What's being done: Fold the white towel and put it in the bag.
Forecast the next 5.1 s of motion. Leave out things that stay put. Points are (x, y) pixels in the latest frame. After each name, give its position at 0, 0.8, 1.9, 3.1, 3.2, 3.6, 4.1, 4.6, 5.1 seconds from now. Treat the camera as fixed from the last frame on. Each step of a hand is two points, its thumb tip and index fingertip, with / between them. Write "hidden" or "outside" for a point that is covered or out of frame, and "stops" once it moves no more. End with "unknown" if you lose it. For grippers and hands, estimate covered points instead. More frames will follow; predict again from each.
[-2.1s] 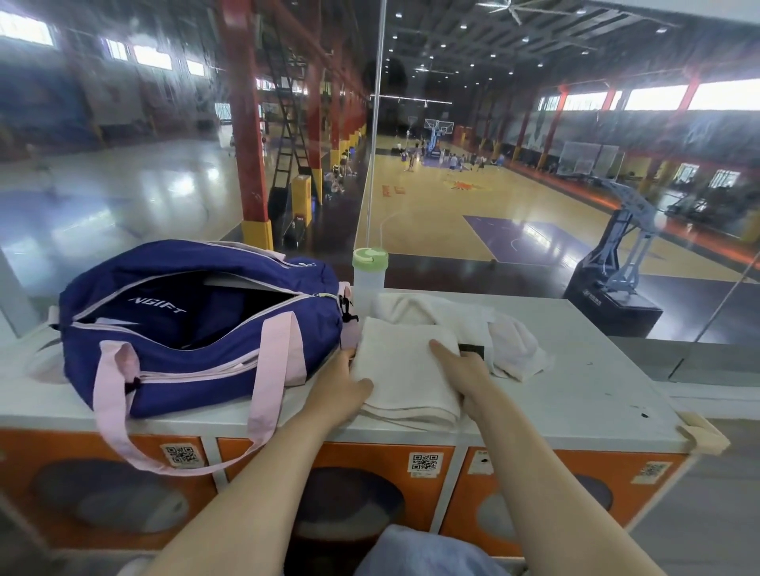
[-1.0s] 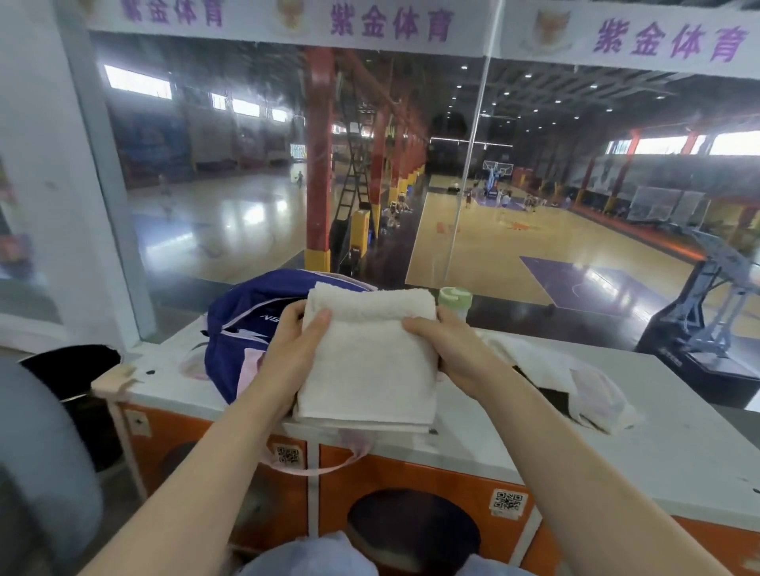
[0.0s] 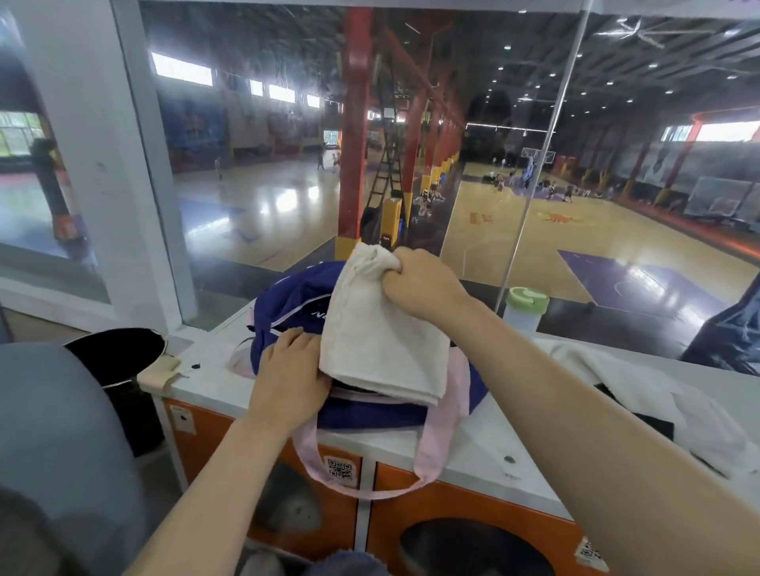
plain white towel: (380, 333) (323, 311) (333, 319) (340, 321) (339, 320) (339, 319) (347, 308) (356, 319) (356, 319)
white towel with black stripe: (653, 404) (653, 404) (653, 404) (653, 404) (653, 404) (653, 404) (653, 404) (653, 404) (602, 383)
blue duffel bag with pink straps: (350, 362) (371, 341) (375, 350) (378, 351) (377, 351) (375, 349) (379, 334) (377, 337) (363, 336)
left hand: (328, 364)/(332, 341) (310, 373)/(318, 365) (320, 309)/(312, 308) (301, 306)/(298, 310) (298, 308)/(299, 309) (302, 281)/(293, 289) (306, 245)/(314, 259) (325, 288)/(327, 258) (522, 379)/(534, 356)
right hand: (387, 267)/(392, 276) (327, 283)/(333, 273) (340, 290)/(351, 289) (351, 302)/(348, 286) (350, 301)/(348, 285) (334, 307)/(338, 292) (301, 307)/(325, 284) (388, 316)/(388, 298) (661, 429)/(682, 398)

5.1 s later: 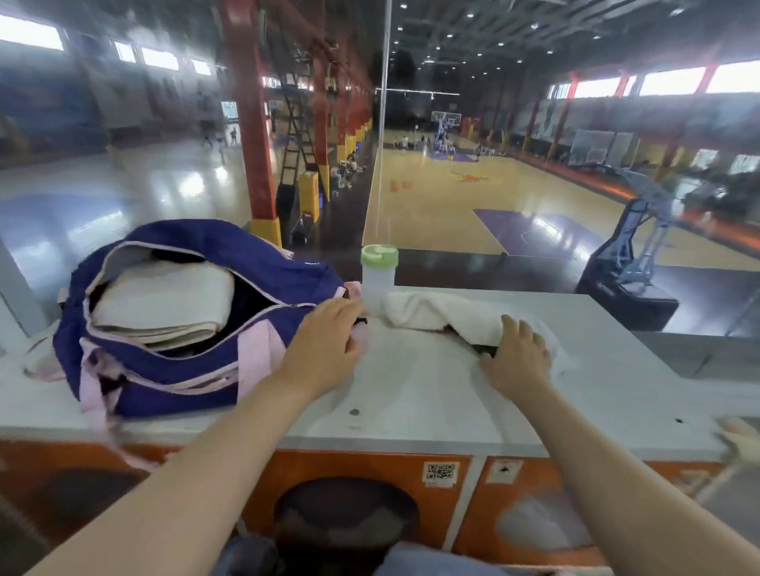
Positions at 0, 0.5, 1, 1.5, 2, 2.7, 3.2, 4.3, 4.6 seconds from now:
white towel with black stripe: (469, 323) (466, 360) (431, 383) (440, 394) (440, 400) (446, 409) (456, 356) (562, 234) (591, 239)
left hand: (353, 334)/(366, 309) (439, 390)/(440, 362) (397, 378)/(402, 364) (443, 384)/(441, 336) (427, 335)/(428, 329) (459, 350)/(471, 349) (423, 403)/(436, 373) (449, 300)/(438, 307) (487, 325)/(493, 325)
right hand: (487, 354)/(504, 324) (493, 369)/(504, 388) (498, 408)/(473, 381) (478, 442)/(458, 393) (521, 414)/(499, 381) (470, 352)/(463, 331) (501, 218)/(504, 226) outside outside

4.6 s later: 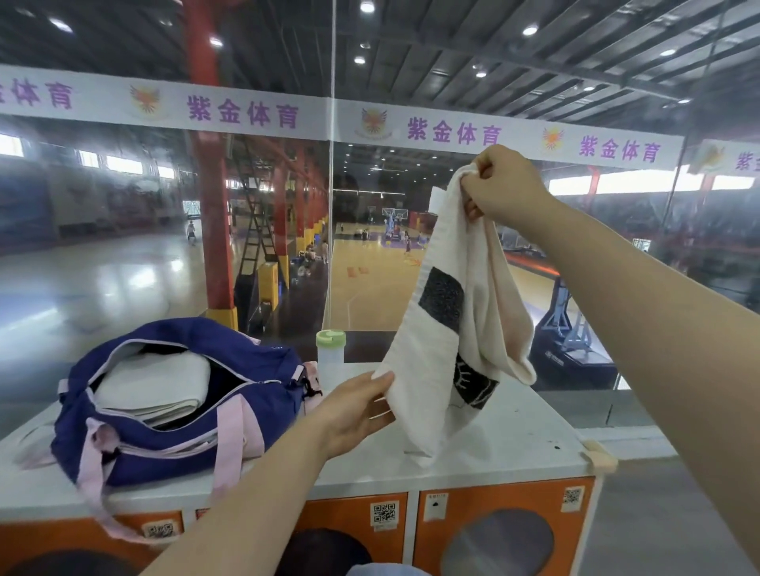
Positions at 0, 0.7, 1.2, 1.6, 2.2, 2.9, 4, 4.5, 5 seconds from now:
white towel with black stripe: (457, 318) (396, 315) (411, 392) (401, 373) (400, 377) (413, 322) (401, 437) (390, 465) (374, 460)
left hand: (393, 376)/(400, 377) (289, 215)/(293, 216) (323, 295)/(323, 295) (367, 282)/(362, 291) (387, 267)/(397, 267) (389, 245)/(390, 236) (372, 393)/(364, 392) (385, 427)/(381, 407) (367, 414)/(371, 433)
right hand: (472, 175)/(468, 177) (517, 213)/(515, 212) (501, 290)/(503, 294) (439, 292)/(444, 300) (383, 277)/(396, 279) (457, 232)/(450, 226) (439, 394)/(432, 381) (394, 429)/(397, 412) (384, 434)/(398, 411)

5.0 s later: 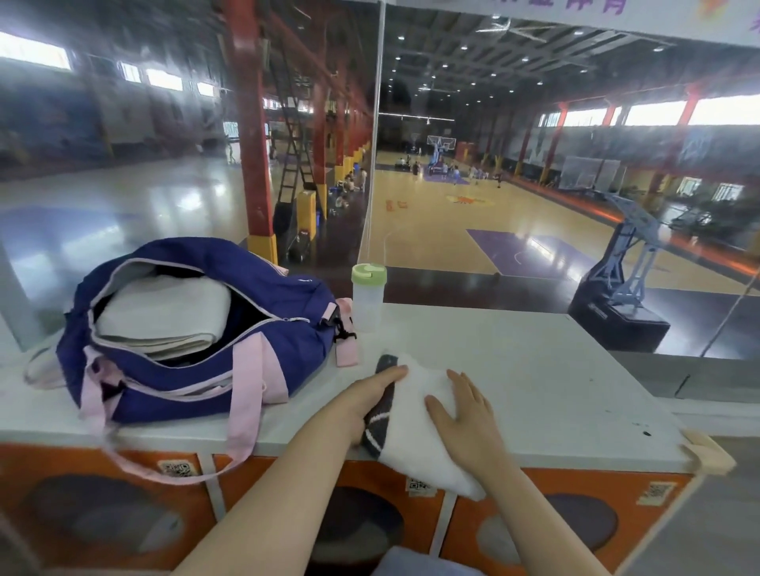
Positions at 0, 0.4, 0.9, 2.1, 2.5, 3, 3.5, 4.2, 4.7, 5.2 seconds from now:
white towel with black stripe: (418, 424) (350, 393) (199, 319) (247, 302) (255, 309) (247, 295) (254, 292) (243, 295) (253, 294) (266, 325)
blue duffel bag with pink straps: (192, 333) (192, 333) (192, 333) (187, 320) (186, 317) (191, 323) (187, 318) (194, 320) (183, 316) (188, 326)
left hand: (414, 371)/(416, 392) (339, 351)/(337, 338) (171, 287)/(179, 298) (235, 282)/(237, 281) (250, 279)/(252, 261) (266, 321)/(279, 290) (284, 312)/(294, 289) (292, 319)/(290, 292) (289, 320)/(293, 293) (270, 309)/(285, 313)
right hand: (431, 396)/(449, 368) (361, 364)/(378, 337) (264, 305)/(268, 288) (298, 260)/(296, 260) (296, 286)/(298, 279) (288, 319)/(298, 310) (279, 335)/(277, 331) (301, 306)/(301, 279) (299, 265)/(302, 267) (305, 295)/(306, 300)

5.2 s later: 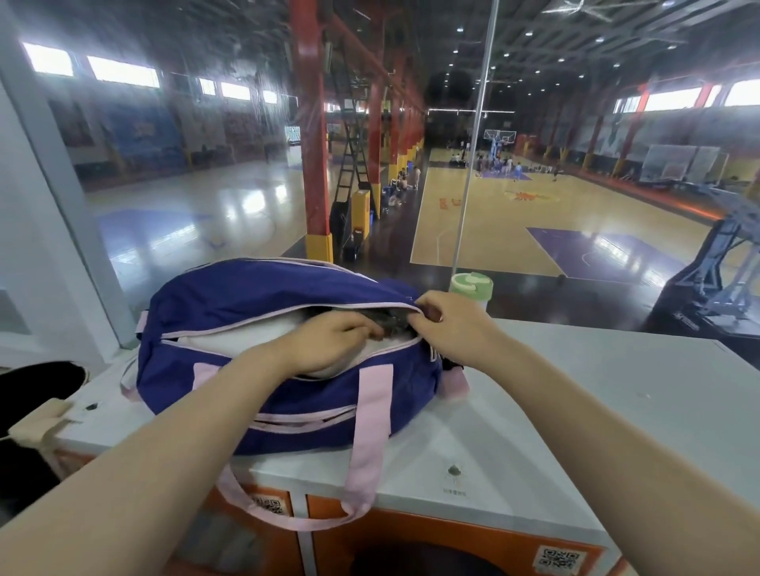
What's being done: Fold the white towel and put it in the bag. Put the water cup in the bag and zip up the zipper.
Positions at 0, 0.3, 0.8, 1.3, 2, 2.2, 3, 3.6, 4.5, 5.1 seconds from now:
white towel with black stripe: (362, 347) (561, 420) stops
blue duffel bag with pink straps: (291, 356) (292, 360) (296, 366) (322, 377) (487, 413) (488, 416) (492, 418) (487, 408) (467, 400) (471, 403)
water cup with green lid: (470, 293) (470, 293) (470, 293) (479, 289) (593, 287) (615, 300) (486, 281) (484, 271) (445, 271) (446, 291)
left hand: (368, 329)/(383, 333) (317, 330)/(322, 273) (334, 347)/(349, 317) (365, 364)/(383, 331) (531, 394)/(539, 359) (494, 368)/(508, 333) (455, 348)/(480, 331) (453, 270)/(458, 288) (413, 255)/(445, 243) (411, 261)/(438, 258)
right hand: (410, 315)/(411, 321) (420, 334)/(416, 346) (447, 279)/(479, 247) (468, 282)/(495, 263) (530, 251)/(553, 217) (538, 268)/(566, 229) (462, 307)/(472, 258) (466, 296)/(468, 260) (438, 276)/(438, 272) (436, 303)/(458, 279)

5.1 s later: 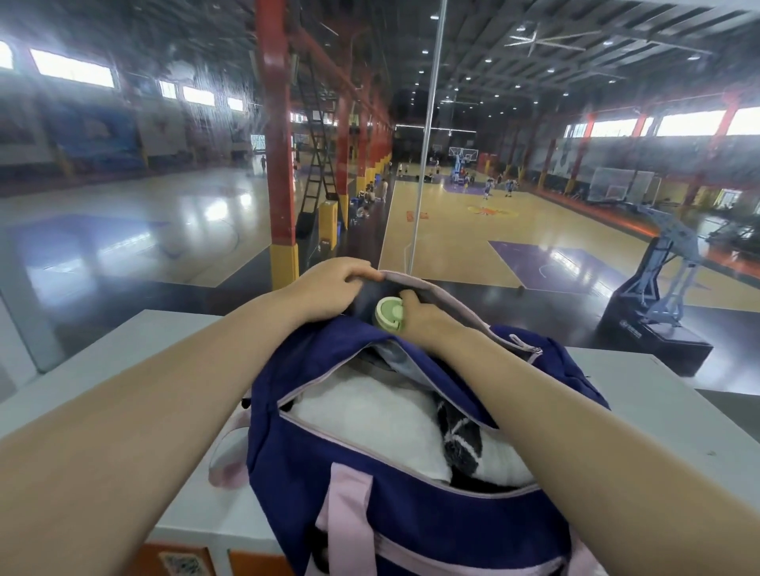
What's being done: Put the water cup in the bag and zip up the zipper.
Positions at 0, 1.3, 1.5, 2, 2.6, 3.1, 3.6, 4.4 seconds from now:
blue duffel bag with pink straps: (416, 433) (428, 443) (432, 441) (430, 447) (431, 448) (433, 454) (427, 454) (419, 442)
left hand: (354, 281)/(384, 278) (304, 308)/(305, 311) (308, 311)/(328, 296) (514, 330)/(527, 312) (523, 348)/(522, 352) (489, 332)/(493, 339) (385, 294)/(390, 300) (239, 318)/(253, 321)
right hand: (381, 327)/(406, 300) (473, 334)/(489, 347) (529, 336)/(514, 325) (540, 365)/(527, 351) (534, 362)/(527, 365) (529, 349)/(524, 358) (460, 334)/(446, 314) (469, 347)/(446, 339)

